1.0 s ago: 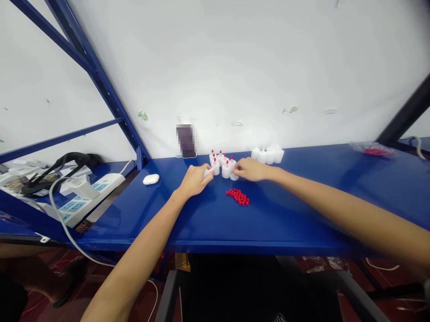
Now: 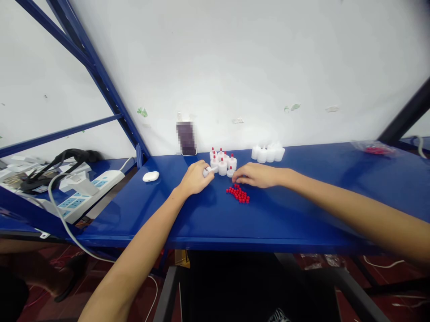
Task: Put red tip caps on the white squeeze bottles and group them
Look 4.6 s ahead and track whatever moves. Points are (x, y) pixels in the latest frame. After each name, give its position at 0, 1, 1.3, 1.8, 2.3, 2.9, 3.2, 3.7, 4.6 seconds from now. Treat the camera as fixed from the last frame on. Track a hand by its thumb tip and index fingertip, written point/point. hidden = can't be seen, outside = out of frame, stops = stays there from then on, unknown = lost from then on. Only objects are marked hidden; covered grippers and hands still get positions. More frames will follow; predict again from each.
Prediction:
white nozzle lid with red tip: hidden (215, 170) (215, 172) (218, 171) (233, 165) stops
small red tip cap: (234, 183) (223, 166) (222, 168) (223, 168) hidden hidden hidden hidden hidden
small red tip cap: hidden hidden hidden hidden hidden hidden hidden (237, 186) (224, 169)
left hand: (213, 171)/(210, 176) (215, 177)/(216, 172) (216, 178)/(219, 173) (222, 175)/(218, 177) (212, 170)/(208, 170) (214, 170)/(210, 172) (216, 173)/(209, 177) (219, 177)/(214, 179) (220, 174)/(219, 171)
right hand: (239, 182)/(233, 186) (223, 169)/(223, 170) (224, 170)/(223, 171) (224, 170)/(227, 177) (237, 163)/(247, 165) (228, 161)/(237, 166) (231, 166)/(239, 172) (242, 187)/(237, 190) (225, 171)/(226, 176)

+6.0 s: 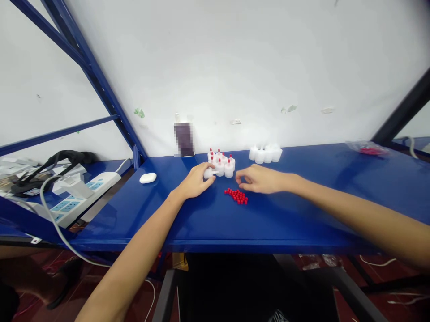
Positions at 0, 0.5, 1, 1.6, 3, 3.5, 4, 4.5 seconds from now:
stack of white nozzle lids: (210, 173) (217, 174) (219, 171) (219, 174) hidden hidden hidden hidden
stack of white nozzle lids: (259, 157) (259, 157) (259, 157) (259, 157) (259, 156) (257, 160) (236, 154) (217, 168)
left hand: (214, 177)/(216, 169) (225, 180)/(223, 174) (226, 180)/(225, 167) (228, 177)/(224, 166) unknown
right hand: (241, 185)/(240, 186) (231, 172)/(229, 173) (228, 170)/(225, 170) (223, 165)/(225, 175) (261, 153)/(261, 147) (253, 167)/(249, 154) (235, 164)/(235, 146) (220, 162)/(217, 150)

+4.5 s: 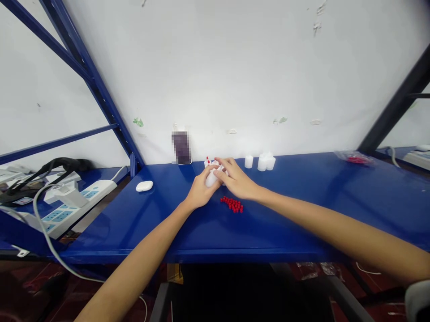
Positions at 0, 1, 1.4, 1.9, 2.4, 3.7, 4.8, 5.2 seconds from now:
stack of white nozzle lids: (212, 177) (209, 178) (210, 181) (211, 179) (202, 178) (204, 183) (212, 187) (201, 176)
white nozzle lid with red tip: hidden (214, 175) (215, 177) (216, 176) (234, 174) hidden hidden hidden
white nozzle lid with red tip: hidden hidden hidden hidden hidden (209, 182) (215, 185) (235, 169)
left hand: (222, 180)/(221, 168) (217, 179)/(215, 174) (219, 184)/(218, 177) (219, 181)/(217, 178) (210, 177)/(206, 182) (212, 183)/(209, 187) (217, 188)/(216, 187) (204, 178)/(206, 177)
right hand: (215, 172)/(213, 160) (225, 175)/(224, 176) (221, 174)/(222, 176) (221, 174)/(221, 181) (238, 168)/(246, 173) (213, 178)/(212, 180) (219, 183)/(223, 188) (238, 163)/(248, 164)

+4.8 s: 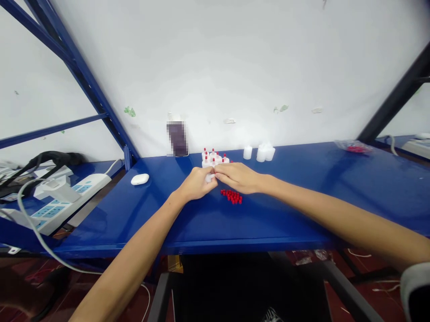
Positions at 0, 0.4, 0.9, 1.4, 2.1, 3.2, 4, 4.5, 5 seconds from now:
stack of white nozzle lids: (210, 177) (198, 167) (202, 171) (205, 177) (215, 179) (223, 177) (211, 177) (210, 178) (210, 181)
small red tip cap: hidden hidden hidden (233, 187) (230, 169) (230, 173) hidden hidden hidden
white nozzle lid with red tip: (213, 176) (233, 159) hidden hidden hidden hidden hidden hidden hidden
white nozzle lid with red tip: hidden hidden hidden hidden (219, 177) (226, 176) (231, 180) (229, 185) (235, 187)
left hand: (215, 178)/(214, 178) (201, 169)/(203, 167) (206, 173)/(209, 172) (209, 178)/(212, 179) (220, 180)/(222, 180) (228, 178)/(229, 169) (214, 180)/(218, 176) (214, 180)/(217, 179) (212, 185)/(217, 185)
right hand: (217, 173)/(221, 179) (236, 153)/(246, 154) (234, 151)/(241, 155) (243, 192)/(236, 190) (232, 170)/(233, 171) (233, 175)/(233, 181) (234, 180)/(235, 174) (235, 176)/(231, 177) (237, 190)/(227, 189)

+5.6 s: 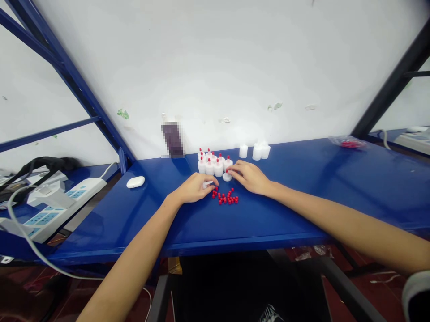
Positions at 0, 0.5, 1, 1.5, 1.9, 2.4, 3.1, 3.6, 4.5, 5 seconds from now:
stack of white nozzle lids: (208, 183) (206, 182) (215, 180) (216, 180) (216, 183) (214, 177) (204, 177) (202, 172) hidden hidden
small red tip cap: hidden (233, 189) (225, 176) (225, 176) (223, 180) (223, 173) (227, 167) (227, 167) hidden hidden
stack of white nozzle lids: (243, 151) (243, 151) (243, 151) (243, 151) (243, 151) (243, 151) (243, 152) (244, 161) (206, 165) (204, 164)
left hand: (215, 187)/(219, 187) (212, 184)/(216, 185) (218, 183)/(221, 170) (220, 183)/(223, 174) (219, 185)/(224, 175) (219, 180)/(221, 168) (208, 179)/(212, 177) (214, 173)/(208, 173) (218, 170)/(205, 156) (214, 164)/(198, 155)
right hand: (230, 173)/(228, 174) (237, 190)/(234, 187) (226, 178)/(225, 177) (225, 179)/(224, 178) (225, 183)/(222, 183) (225, 172)/(227, 178) (239, 146)/(238, 147) (242, 164)/(238, 159) (207, 168)/(195, 157) (205, 164)/(196, 156)

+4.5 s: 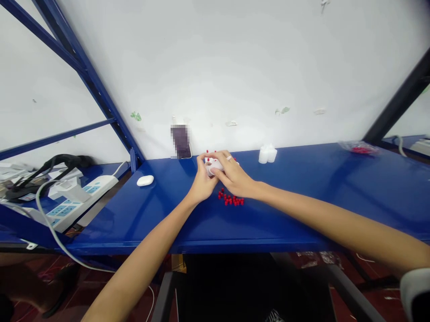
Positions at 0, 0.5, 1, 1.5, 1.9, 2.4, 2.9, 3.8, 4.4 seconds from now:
stack of white nozzle lids: (214, 166) (211, 165) (208, 167) (208, 168) (205, 166) (211, 174) (211, 176) (216, 175) (208, 174)
small red tip cap: hidden hidden hidden hidden (221, 190) (223, 166) (221, 167) (223, 168) hidden
white nozzle lid with red tip: hidden hidden hidden hidden hidden (216, 170) (215, 172) (220, 171) (234, 169)
left hand: (225, 171)/(212, 157) (221, 166)/(206, 157) (218, 170)/(213, 155) (216, 169)/(214, 163) (211, 166)/(209, 169) (217, 176)/(217, 172) (217, 180)/(217, 175) (223, 177)/(222, 173) (215, 176)/(212, 173)
right hand: (215, 169)/(203, 158) (212, 165)/(204, 157) (206, 161)/(200, 147) (214, 155)/(209, 139) (227, 190)/(221, 192) (225, 167)/(221, 167) (223, 168)/(222, 169) (223, 170)/(226, 178) (236, 162)/(244, 167)

